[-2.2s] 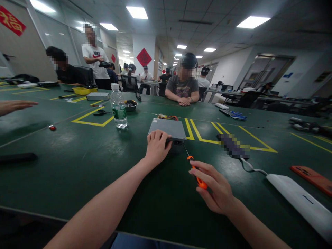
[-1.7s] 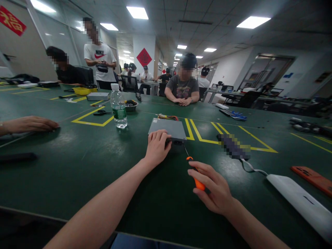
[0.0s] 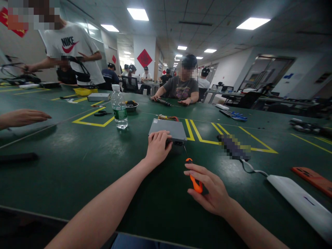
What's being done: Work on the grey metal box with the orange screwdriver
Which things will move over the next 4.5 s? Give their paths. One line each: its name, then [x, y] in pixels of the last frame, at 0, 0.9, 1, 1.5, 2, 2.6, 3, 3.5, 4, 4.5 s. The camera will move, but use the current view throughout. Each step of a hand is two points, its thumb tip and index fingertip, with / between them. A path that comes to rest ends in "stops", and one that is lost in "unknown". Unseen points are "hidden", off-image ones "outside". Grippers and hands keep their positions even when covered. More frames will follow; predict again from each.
orange and black screwdriver: [192, 171] [189, 171] [189, 171] [189, 172] [190, 171] [187, 172] [187, 171] [185, 171] [186, 172] [180, 171]
right hand: [191, 190]/[188, 174] [188, 193]/[184, 176] [187, 195]/[187, 177] [186, 193]/[187, 177] [187, 193]/[188, 178] [187, 193]/[183, 176] [186, 195]/[184, 177] [184, 196]/[182, 176] [187, 194]/[185, 178] [182, 192]/[178, 175]

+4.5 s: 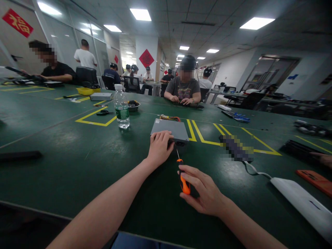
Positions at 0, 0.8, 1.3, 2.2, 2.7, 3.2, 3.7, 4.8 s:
right hand: [184, 193]/[181, 176] [177, 196]/[172, 180] [179, 196]/[174, 182] [177, 201]/[177, 183] [175, 200]/[177, 186] [174, 201]/[175, 186] [175, 202]/[175, 184] [177, 202]/[176, 181]

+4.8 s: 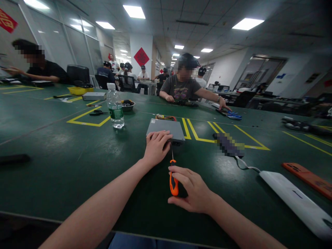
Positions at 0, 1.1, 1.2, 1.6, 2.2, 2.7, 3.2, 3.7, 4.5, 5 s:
orange and black screwdriver: [173, 172] [172, 171] [172, 171] [172, 171] [174, 172] [179, 170] [192, 171] stops
right hand: [171, 199]/[170, 179] [171, 196]/[167, 180] [170, 196]/[166, 182] [169, 197]/[166, 180] [169, 198]/[172, 182] [178, 191]/[177, 178] [193, 189]/[186, 177] [193, 186]/[186, 175] [193, 194]/[185, 175] [191, 194]/[187, 173]

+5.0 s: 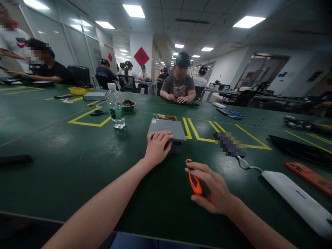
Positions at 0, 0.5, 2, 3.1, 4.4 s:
right hand: [193, 194]/[189, 173] [189, 201]/[188, 179] [186, 197]/[187, 181] [189, 193]/[183, 177] [185, 198]/[182, 182]

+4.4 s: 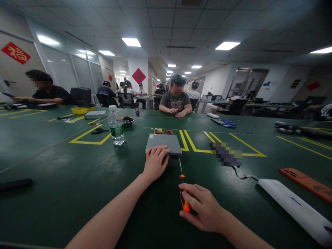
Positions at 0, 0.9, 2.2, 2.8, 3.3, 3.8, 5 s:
orange and black screwdriver: [184, 187] [184, 186] [189, 188] [180, 185] [171, 186] stops
right hand: [183, 213]/[180, 196] [186, 212]/[183, 196] [187, 195]/[186, 194] [177, 193]/[177, 191] [170, 214]/[166, 192] [170, 212]/[163, 198] [169, 209]/[166, 202]

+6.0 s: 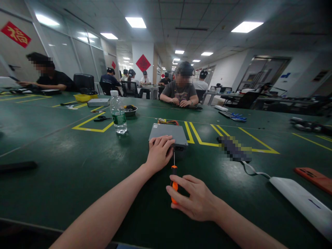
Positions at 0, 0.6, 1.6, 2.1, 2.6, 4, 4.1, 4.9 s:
orange and black screwdriver: [174, 178] [177, 178] [177, 178] [176, 178] [176, 177] [197, 176] [196, 175] [200, 171]
right hand: [174, 202]/[168, 190] [173, 203]/[172, 194] [175, 204]/[172, 192] [174, 203]/[174, 192] [175, 201]/[174, 193] [196, 187]/[191, 180] [195, 186]/[190, 179] [201, 181]/[200, 171]

